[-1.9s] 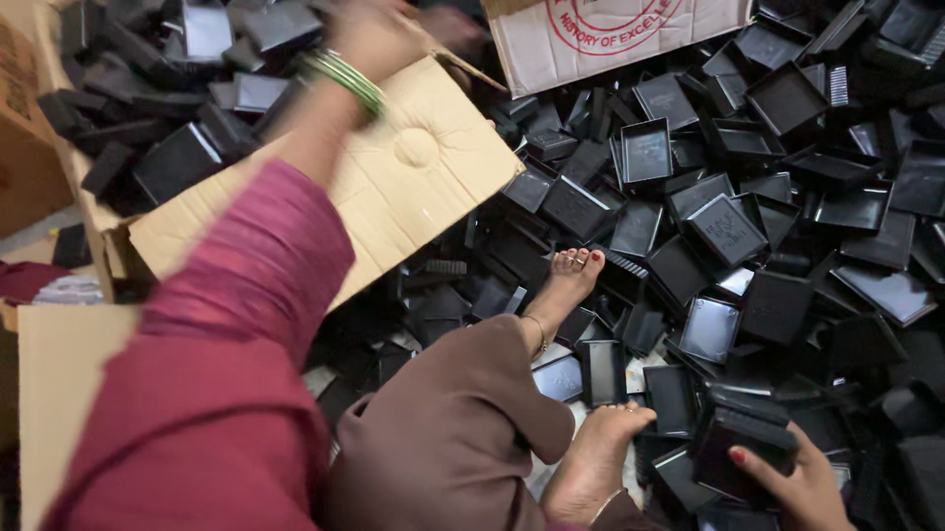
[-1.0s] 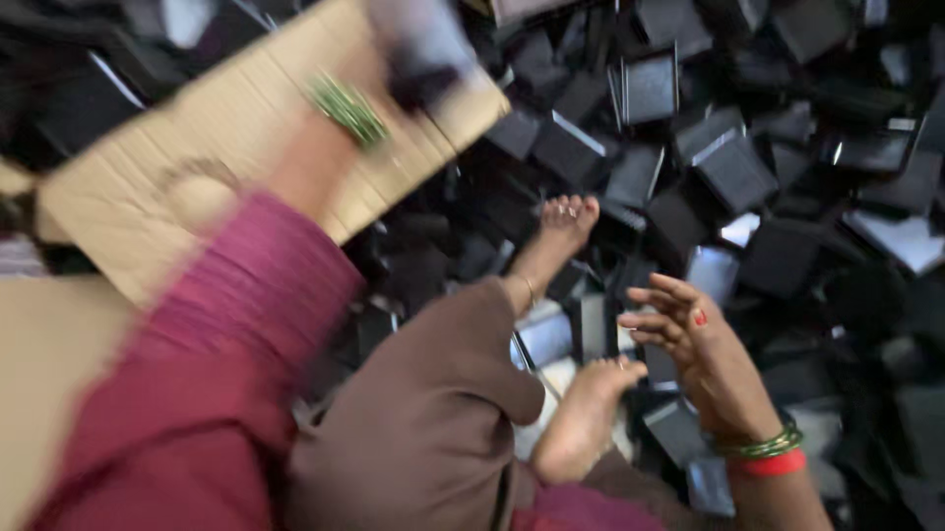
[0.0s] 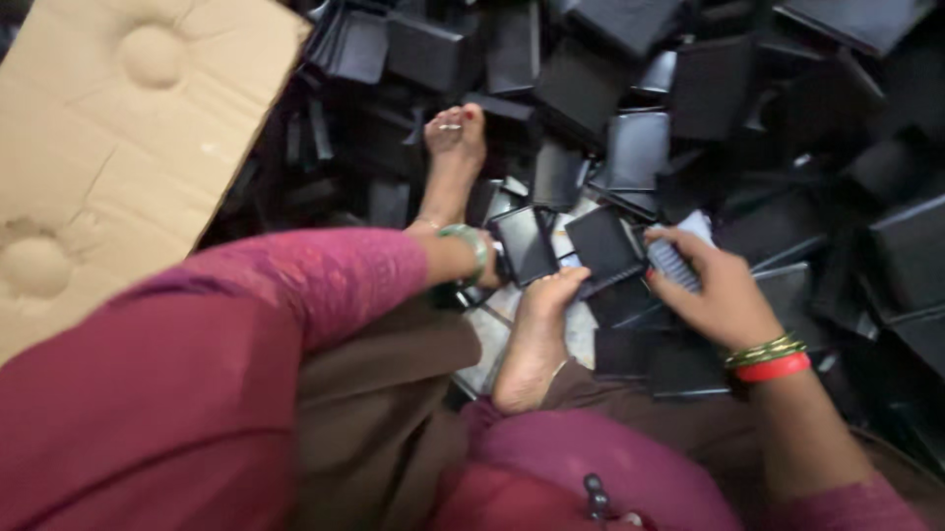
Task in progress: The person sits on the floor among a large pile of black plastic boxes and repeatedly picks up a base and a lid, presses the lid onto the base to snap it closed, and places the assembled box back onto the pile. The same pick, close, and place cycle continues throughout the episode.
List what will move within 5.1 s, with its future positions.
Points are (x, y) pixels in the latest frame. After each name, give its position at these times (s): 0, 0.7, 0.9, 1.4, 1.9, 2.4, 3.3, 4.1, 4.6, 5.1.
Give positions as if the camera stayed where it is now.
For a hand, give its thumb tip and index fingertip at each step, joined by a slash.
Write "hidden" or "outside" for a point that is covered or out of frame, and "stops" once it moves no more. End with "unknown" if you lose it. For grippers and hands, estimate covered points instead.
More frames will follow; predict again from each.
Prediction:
black ribbed plastic box base: (675, 261) (686, 238) (670, 256) (671, 248) (708, 249) (732, 235) (811, 195) (627, 275) (563, 351) (563, 351)
black plastic box lid: (524, 245) (559, 233) (559, 233) (559, 233) (589, 245) (701, 207) (818, 189) hidden hidden hidden
black plastic box piece: (480, 280) (511, 215) (431, 43) hidden hidden hidden hidden hidden hidden hidden
left hand: (489, 297)/(483, 253) (507, 261)/(470, 205) (462, 98)/(425, 79) (490, 224)/(480, 181) (552, 261)/(590, 243) (715, 154)/(652, 189) (833, 192)/(749, 186) (653, 258)/(632, 252) (506, 266)/(512, 212) (519, 252)/(511, 192)
right hand: (652, 282)/(651, 239) (645, 309)/(629, 240) (664, 300)/(650, 242) (653, 282)/(681, 220) (766, 214)/(699, 206) (769, 204)/(744, 168) (806, 223)/(810, 185) (629, 296)/(627, 261) (591, 276)/(610, 229) (599, 271)/(609, 268)

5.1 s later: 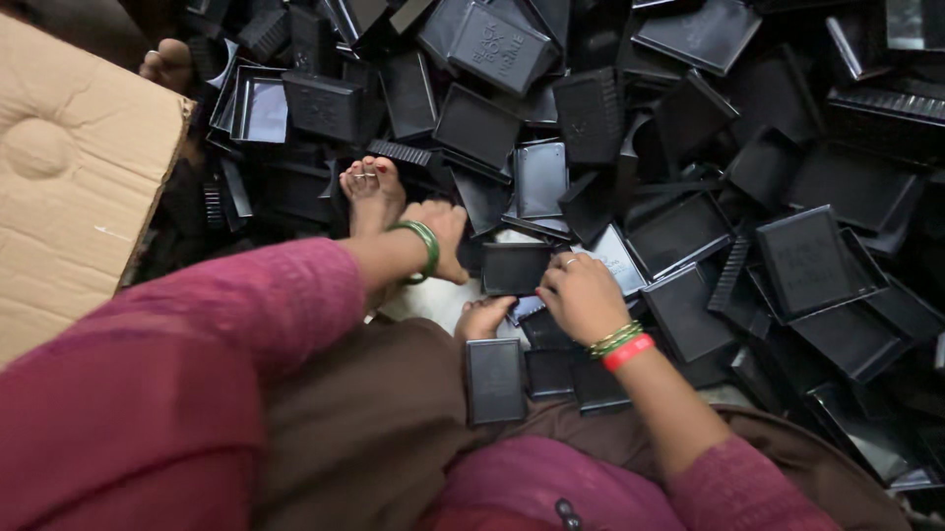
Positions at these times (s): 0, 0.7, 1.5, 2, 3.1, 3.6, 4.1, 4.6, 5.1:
black ribbed plastic box base: (465, 254) (502, 258) (470, 196) (472, 239) (595, 258) (618, 263) (615, 278) (480, 402) (543, 378)
black plastic box lid: (515, 268) (615, 217) (500, 269) (553, 259) (617, 266) (628, 271) hidden hidden hidden
black ribbed plastic box base: hidden hidden hidden (545, 324) (545, 324) (545, 324) (545, 324) (548, 309) (603, 252)
black plastic box lid: hidden hidden hidden hidden hidden hidden hidden (522, 283) (543, 290)
left hand: (463, 281)/(450, 222) (488, 271)/(500, 200) (476, 227)/(451, 150) (496, 267)/(501, 178) (602, 302)/(595, 238) (606, 312)/(599, 241) (626, 309)/(575, 297) (485, 381)/(524, 291) (541, 292)/(514, 262)
right hand: (539, 292)/(548, 287) (631, 220)/(651, 214) (528, 299)/(533, 285) (570, 287)/(586, 245) (619, 274)/(620, 234) (627, 287)/(604, 247) (670, 235)/(648, 248) (583, 317)/(561, 308) (635, 263)/(643, 254)

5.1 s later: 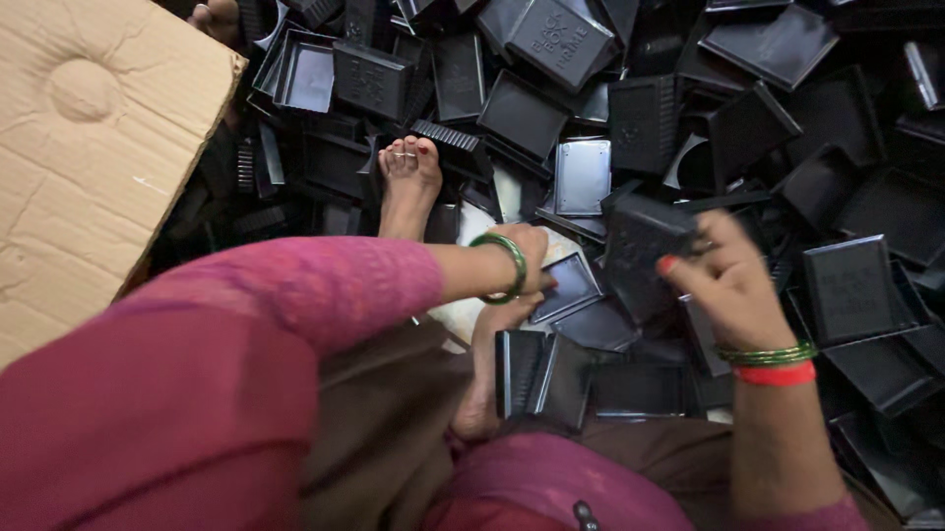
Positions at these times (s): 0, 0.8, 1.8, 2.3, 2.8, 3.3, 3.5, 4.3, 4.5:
black ribbed plastic box base: (645, 254) (726, 260) (715, 253) (714, 243) (716, 246) (730, 242) (766, 243) (756, 241) (753, 241)
black plastic box lid: (564, 288) (571, 279) (694, 221) (700, 230) (704, 233) (722, 228) (736, 214) (745, 220) (745, 219)
left hand: (557, 289)/(532, 258) (550, 279)/(548, 255) (720, 219)/(662, 209) (728, 174)/(697, 180) (726, 189)/(677, 194) (748, 229)/(703, 200) (764, 215)/(700, 166) (774, 226)/(716, 169) (775, 231)/(725, 186)
right hand: (663, 269)/(673, 260) (755, 230)/(706, 220) (729, 223)/(710, 181) (736, 215)/(740, 181) (763, 225)/(711, 186) (781, 231)/(742, 194) (816, 216)/(783, 179) (812, 224)/(780, 187) (808, 231)/(779, 188)

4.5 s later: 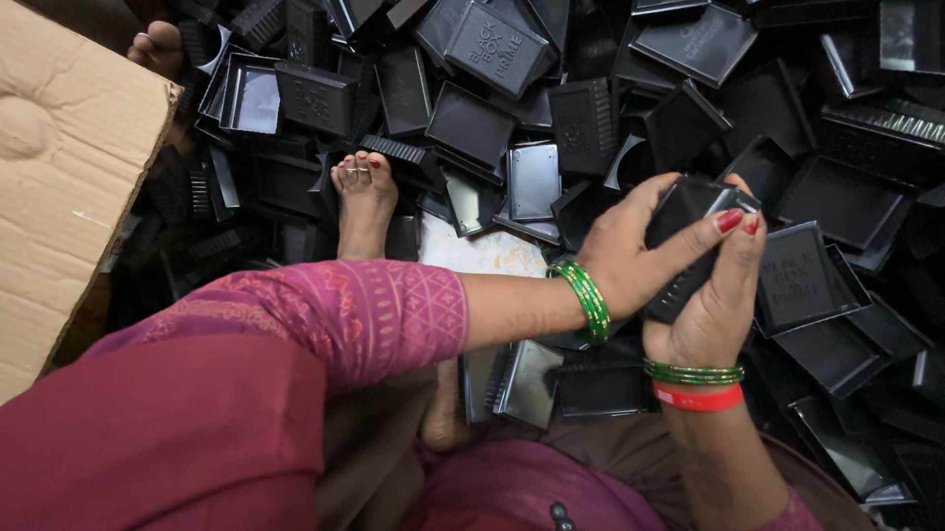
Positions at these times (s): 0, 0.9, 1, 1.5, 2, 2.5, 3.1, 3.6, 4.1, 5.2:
black ribbed plastic box base: (691, 243) (502, 269) (472, 291) (436, 279) stops
black ribbed plastic box base: (397, 156) (397, 156) (397, 156) (422, 160) (455, 99) (738, 143) (697, 170) (686, 192) (688, 247) (435, 284)
black plastic box lid: hidden hidden hidden (551, 302) (544, 309) (684, 241) (712, 228) (687, 214) (688, 254) hidden
left hand: (722, 230)/(680, 184) (535, 244)/(497, 241) (505, 263)/(477, 253) (440, 193)/(441, 147) (468, 94)/(451, 69) (690, 143)/(630, 135) (704, 179)/(638, 167) (688, 79)/(675, 125) (696, 132)/(690, 184) (443, 268)/(429, 252)
right hand: (756, 228)/(728, 185) (534, 295)/(532, 284) (548, 315)/(538, 301) (575, 272)/(581, 268) (553, 288)/(561, 278) (671, 233)/(673, 237) (681, 243)/(718, 220) (668, 215)/(703, 182) (695, 222)/(726, 173) (511, 379)/(514, 298)

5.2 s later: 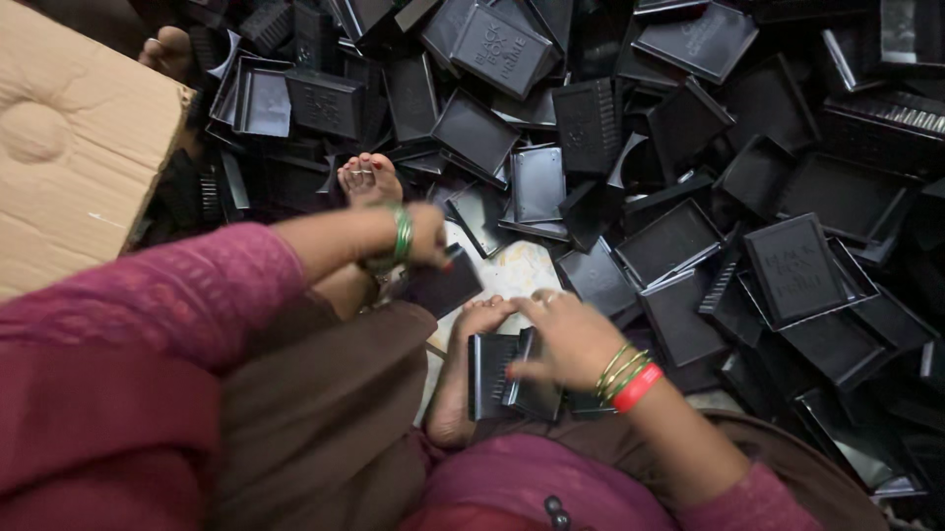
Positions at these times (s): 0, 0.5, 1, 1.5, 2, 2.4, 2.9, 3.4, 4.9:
black ribbed plastic box base: (442, 283) (436, 310) stops
black ribbed plastic box base: (586, 127) (587, 114) (589, 100) (590, 86) (363, 488) (550, 216) (596, 226) (618, 243) (656, 235)
black plastic box lid: hidden hidden hidden hidden (575, 238) (678, 200) (635, 235) (646, 246) (695, 233)
left hand: (449, 267)/(435, 251) (607, 164)/(654, 134) (605, 144)/(642, 123) (574, 114)/(589, 51) (420, 417)/(440, 378) (553, 255)/(557, 235) (604, 242)/(603, 204) (627, 267)/(614, 194) (658, 285)/(641, 178)
right hand: (518, 376)/(520, 296) (519, 339)/(530, 274) (541, 279)/(544, 219) (548, 259)/(564, 216) (578, 247)/(586, 231) (693, 200)/(702, 196) (642, 213)/(637, 185) (660, 230)/(659, 173) (688, 244)/(717, 185)

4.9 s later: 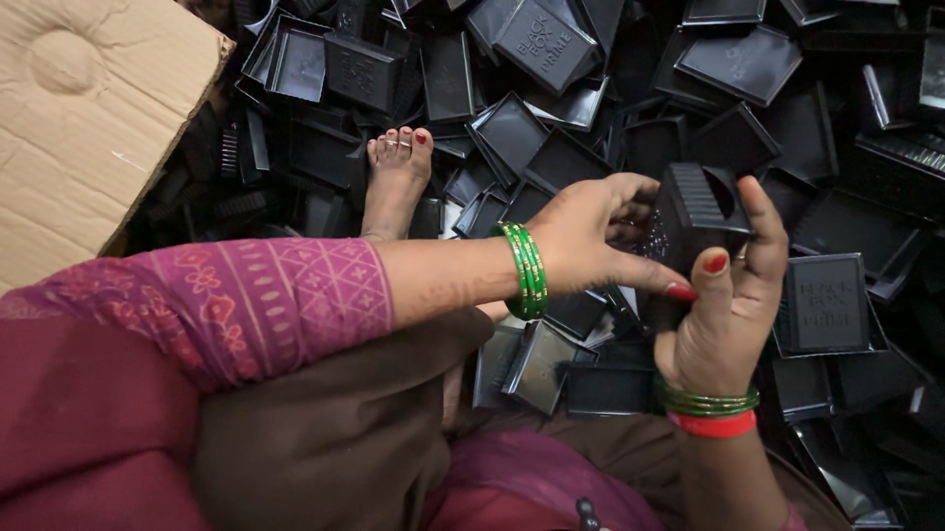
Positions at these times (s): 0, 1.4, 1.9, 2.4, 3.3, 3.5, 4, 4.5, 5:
black ribbed plastic box base: (691, 236) (448, 394) hidden hidden hidden hidden hidden hidden hidden
black ribbed plastic box base: (543, 44) (543, 44) (559, 50) (613, 219) (665, 228) (659, 231) (627, 275) (511, 411) (511, 411)
black plastic box lid: (573, 313) (550, 297) (561, 293) (644, 216) (688, 234) (677, 235) hidden hidden hidden
black plastic box lid: hidden hidden hidden hidden hidden hidden hidden (595, 259) (612, 275)
left hand: (674, 289)/(664, 187) (481, 387)/(527, 303) (570, 66)/(579, 37) (597, 260)/(589, 210) (643, 281)/(649, 200) (639, 286)/(647, 200) (617, 274)/(576, 283) (525, 161)/(539, 103) (565, 70)/(545, 4)
right hand: (711, 251)/(740, 201) (546, 312)/(549, 273) (562, 310)/(567, 275) (659, 220)/(640, 198) (669, 260)/(681, 179) (692, 274)/(679, 187) (645, 236)/(645, 245) (570, 277)/(604, 236) (610, 294)/(641, 233)

